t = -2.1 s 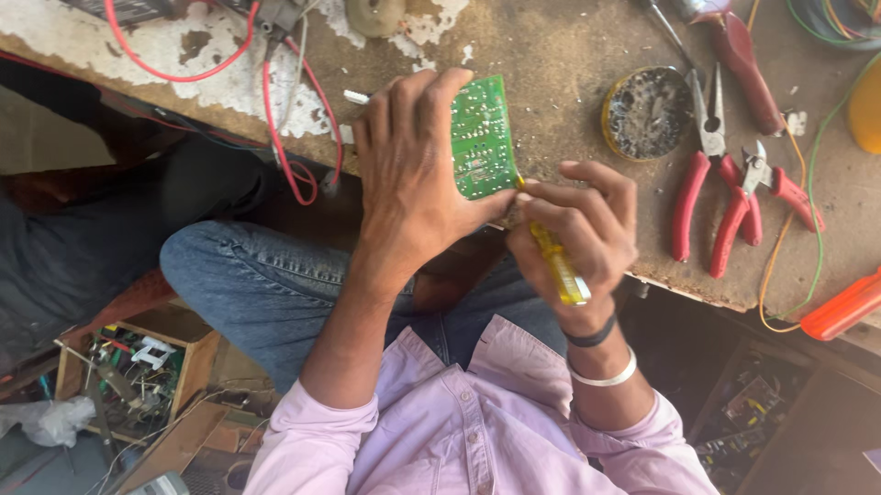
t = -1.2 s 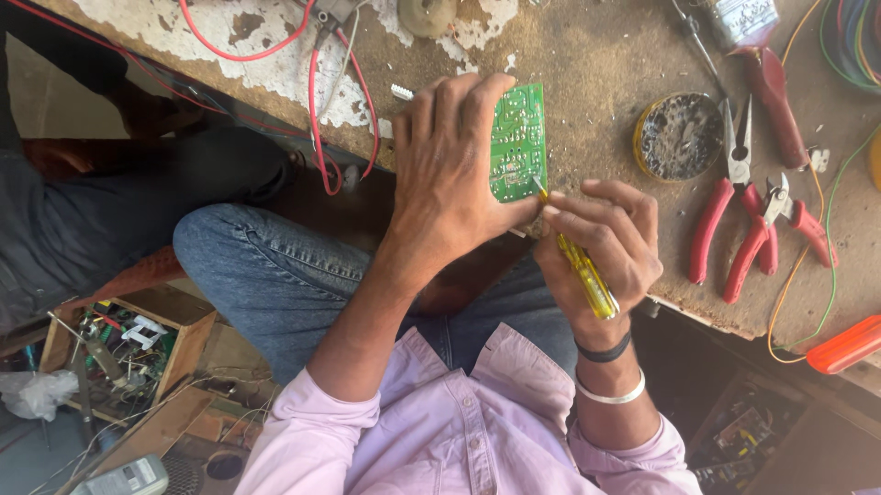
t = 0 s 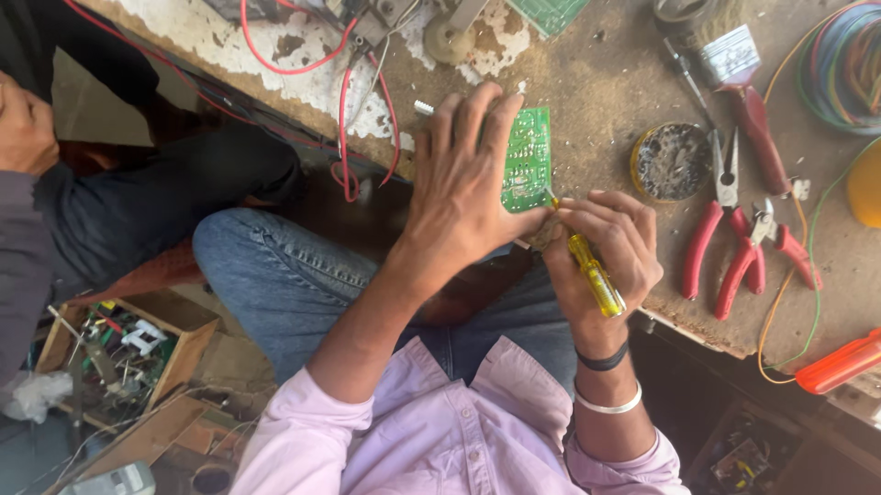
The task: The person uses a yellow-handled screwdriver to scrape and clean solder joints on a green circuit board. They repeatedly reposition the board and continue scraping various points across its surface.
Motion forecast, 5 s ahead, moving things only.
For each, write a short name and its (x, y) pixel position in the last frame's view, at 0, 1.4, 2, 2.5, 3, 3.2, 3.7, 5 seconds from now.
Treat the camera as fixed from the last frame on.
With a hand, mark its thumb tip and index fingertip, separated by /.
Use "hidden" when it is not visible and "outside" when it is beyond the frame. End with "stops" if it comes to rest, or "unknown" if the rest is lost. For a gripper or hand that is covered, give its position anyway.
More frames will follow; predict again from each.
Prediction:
small green circuit board: (522, 159) (528, 153) (531, 142) (529, 142) (526, 147) (527, 145) (530, 142) (527, 156)
yellow-handled screwdriver: (584, 257) (572, 255) (573, 239) (574, 240) (573, 252) (577, 245) (578, 243) (575, 253)
left hand: (544, 218)/(512, 89) (553, 201)/(536, 82) (549, 190)/(532, 76) (555, 194)/(532, 77) (549, 200)/(533, 80) (550, 201)/(533, 83) (557, 200)/(531, 89) (551, 199)/(539, 86)
right hand: (555, 223)/(564, 217) (537, 215)/(554, 205) (540, 209)/(556, 197) (535, 213)/(553, 200) (537, 220)/(555, 207) stops

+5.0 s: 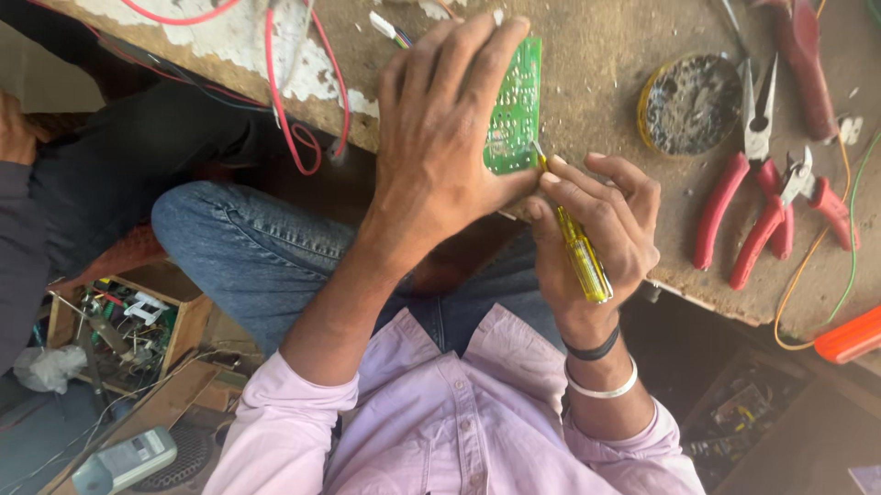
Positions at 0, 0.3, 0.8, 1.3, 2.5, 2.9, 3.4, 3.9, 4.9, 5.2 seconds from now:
small green circuit board: (511, 107) (512, 110) (512, 102) (512, 95) (459, 117) (479, 127) (503, 140) (507, 127) (497, 125) (507, 123)
yellow-handled screwdriver: (571, 231) (570, 226) (574, 223) (570, 212) (731, 258) (731, 278) (725, 278) (514, 278) (636, 339) (651, 251)
left hand: (544, 160)/(523, 10) (544, 161)/(519, 15) (545, 157)/(517, 8) (545, 161)/(510, 5) (518, 190)/outside (450, 91)/(575, 38) (480, 233)/(590, 20) (481, 213)/(533, 33) (484, 217)/(516, 28) (492, 209)/(524, 20)
right hand: (524, 190)/(548, 173) (524, 182)/(547, 168) (523, 184)/(548, 167) (526, 179)/(546, 164) (722, 217)/(671, 207) (725, 243)/(662, 211) (713, 246)/(657, 207) (527, 230)/(535, 161) (572, 277)/(583, 180) (612, 196)/(610, 189)

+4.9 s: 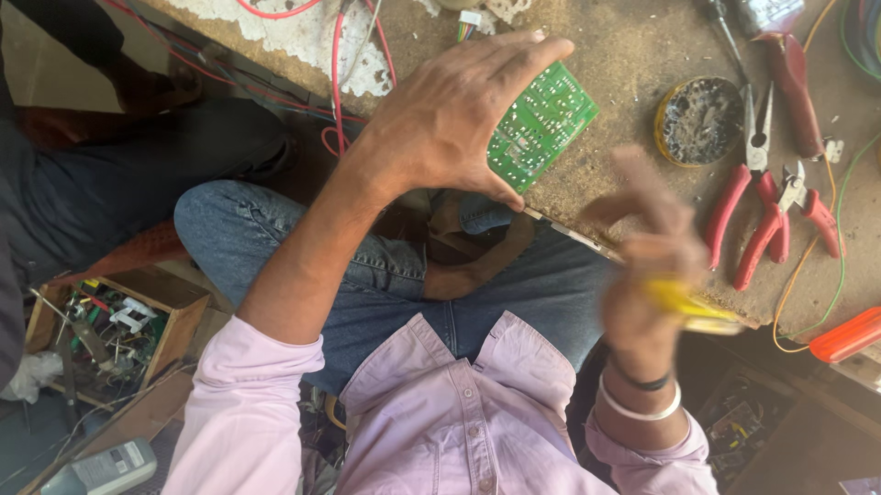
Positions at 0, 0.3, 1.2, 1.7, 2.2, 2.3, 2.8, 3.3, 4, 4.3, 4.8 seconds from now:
small green circuit board: (538, 124) (547, 122) (548, 122) (549, 125) (551, 127) (551, 125) (552, 126) (552, 126) (557, 127) (595, 112) (589, 116)
yellow-handled screwdriver: (670, 297) (671, 238) (633, 216) (632, 218) (633, 220) (637, 215) (621, 226) (629, 225) (637, 223) (678, 215) (687, 227)
left hand: (514, 212)/(567, 39) (522, 204)/(574, 32) (525, 211)/(588, 60) (527, 210)/(583, 60) (527, 210)/(582, 62) (533, 210)/(588, 60) (530, 208)/(588, 60) (531, 210)/(588, 61) (535, 213)/(598, 55) (574, 202)/(663, 26) (564, 203)/(648, 37)
right hand: (614, 240)/(621, 162) (638, 186)/(632, 186) (595, 190)/(595, 189) (595, 187)/(596, 183) (592, 190)/(596, 183) (596, 188)/(600, 183) (586, 197)/(590, 194) (597, 193)/(600, 196) (602, 202)/(597, 193) (637, 199)/(626, 181) (652, 202)/(636, 190)

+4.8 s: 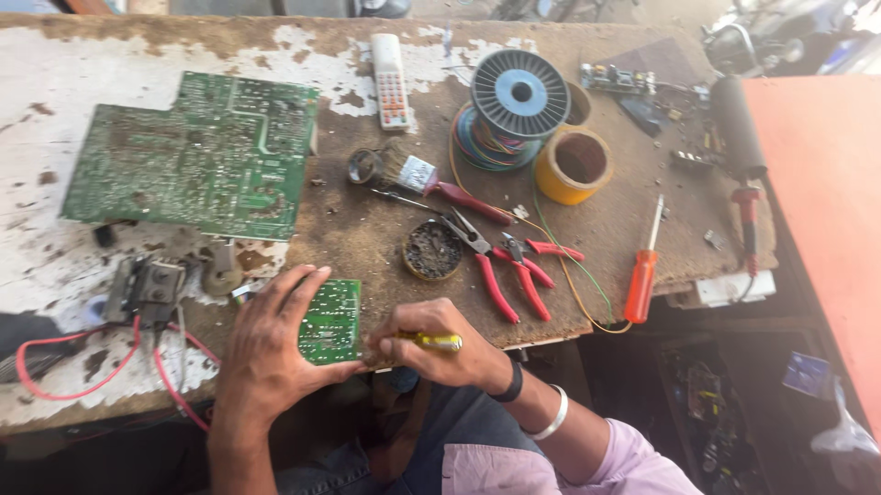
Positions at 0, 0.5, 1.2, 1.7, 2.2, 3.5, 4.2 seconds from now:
yellow-handled screwdriver: (421, 338) (413, 352) (418, 313) (406, 322) (405, 322) (423, 281) (393, 312)
left hand: (361, 372)/(322, 266) (364, 375)/(313, 274) (361, 371)/(298, 276) (353, 372)/(295, 276) (359, 367)/(305, 272) (371, 365)/(311, 278) (355, 376)/(304, 268)
right hand: (386, 343)/(378, 341) (377, 360)/(370, 356) (368, 320)/(366, 313) (358, 322)/(360, 313) (365, 325)/(365, 312) (385, 281)/(391, 281) (349, 308)/(348, 291)

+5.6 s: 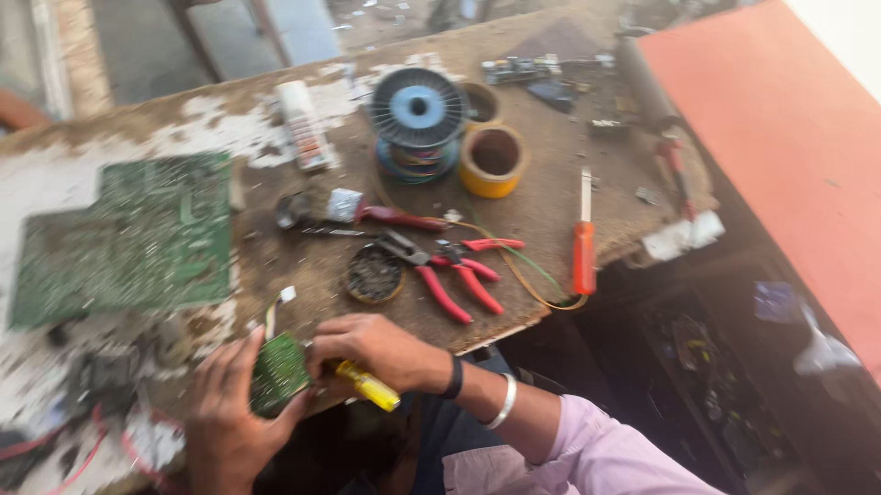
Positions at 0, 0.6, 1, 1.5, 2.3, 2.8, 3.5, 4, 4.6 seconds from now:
small green circuit board: (279, 374) (255, 372) (250, 374) (236, 387) (246, 372) (246, 388) (243, 385) (243, 385) (231, 388)
yellow-handled screwdriver: (361, 380) (326, 372) (328, 370) (327, 372) (333, 354) (321, 384) (302, 378) (311, 378) (289, 373)
left hand: (305, 390)/(256, 331) (276, 398)/(237, 330) (279, 396)/(205, 336) (262, 385)/(189, 343) (255, 383)/(227, 391) (268, 383)/(225, 378) (268, 384)/(238, 381) (263, 385)/(228, 382) (221, 398)/(211, 371)
right hand: (332, 393)/(327, 376) (287, 400)/(278, 355) (293, 393)/(286, 354) (293, 388)/(281, 353) (302, 363)/(314, 343) (287, 391)/(298, 373) (275, 393)/(287, 370) (283, 393)/(294, 371) (272, 387)/(274, 362)

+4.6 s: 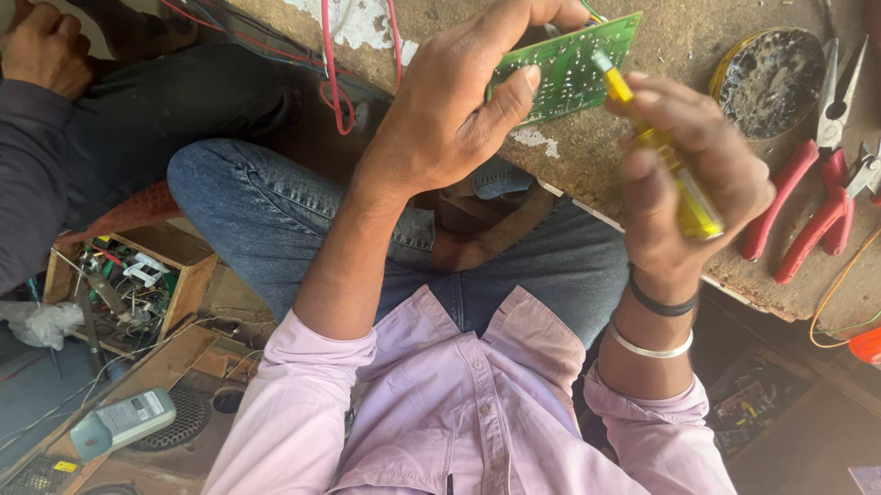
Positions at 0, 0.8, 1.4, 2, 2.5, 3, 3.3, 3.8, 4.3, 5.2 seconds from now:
small green circuit board: (564, 71) (593, 59) (583, 69) (587, 68) (588, 68) (587, 64) (582, 64) (585, 62) (609, 65) (602, 75)
yellow-handled screwdriver: (661, 148) (585, 169) (591, 165) (592, 158) (594, 160) (593, 173) (587, 175) (591, 169) (618, 181) (609, 194)
left hand: (545, 72)/(569, 13) (536, 78)/(579, 13) (539, 92)/(560, 30) (539, 91)/(548, 49) (531, 105)/(567, 18) (520, 95)/(570, 3) (521, 93)/(570, 0) (524, 94)/(583, 0) (536, 93)/outside (540, 111)/(607, 12)
right hand: (634, 147)/(640, 102) (565, 158)/(576, 116) (579, 158)/(582, 119) (568, 152)/(574, 113) (580, 149)/(579, 111) (576, 151)/(575, 113) (565, 152)/(572, 108) (570, 154)/(572, 117) (595, 165)/(601, 117) (585, 184)/(590, 134)

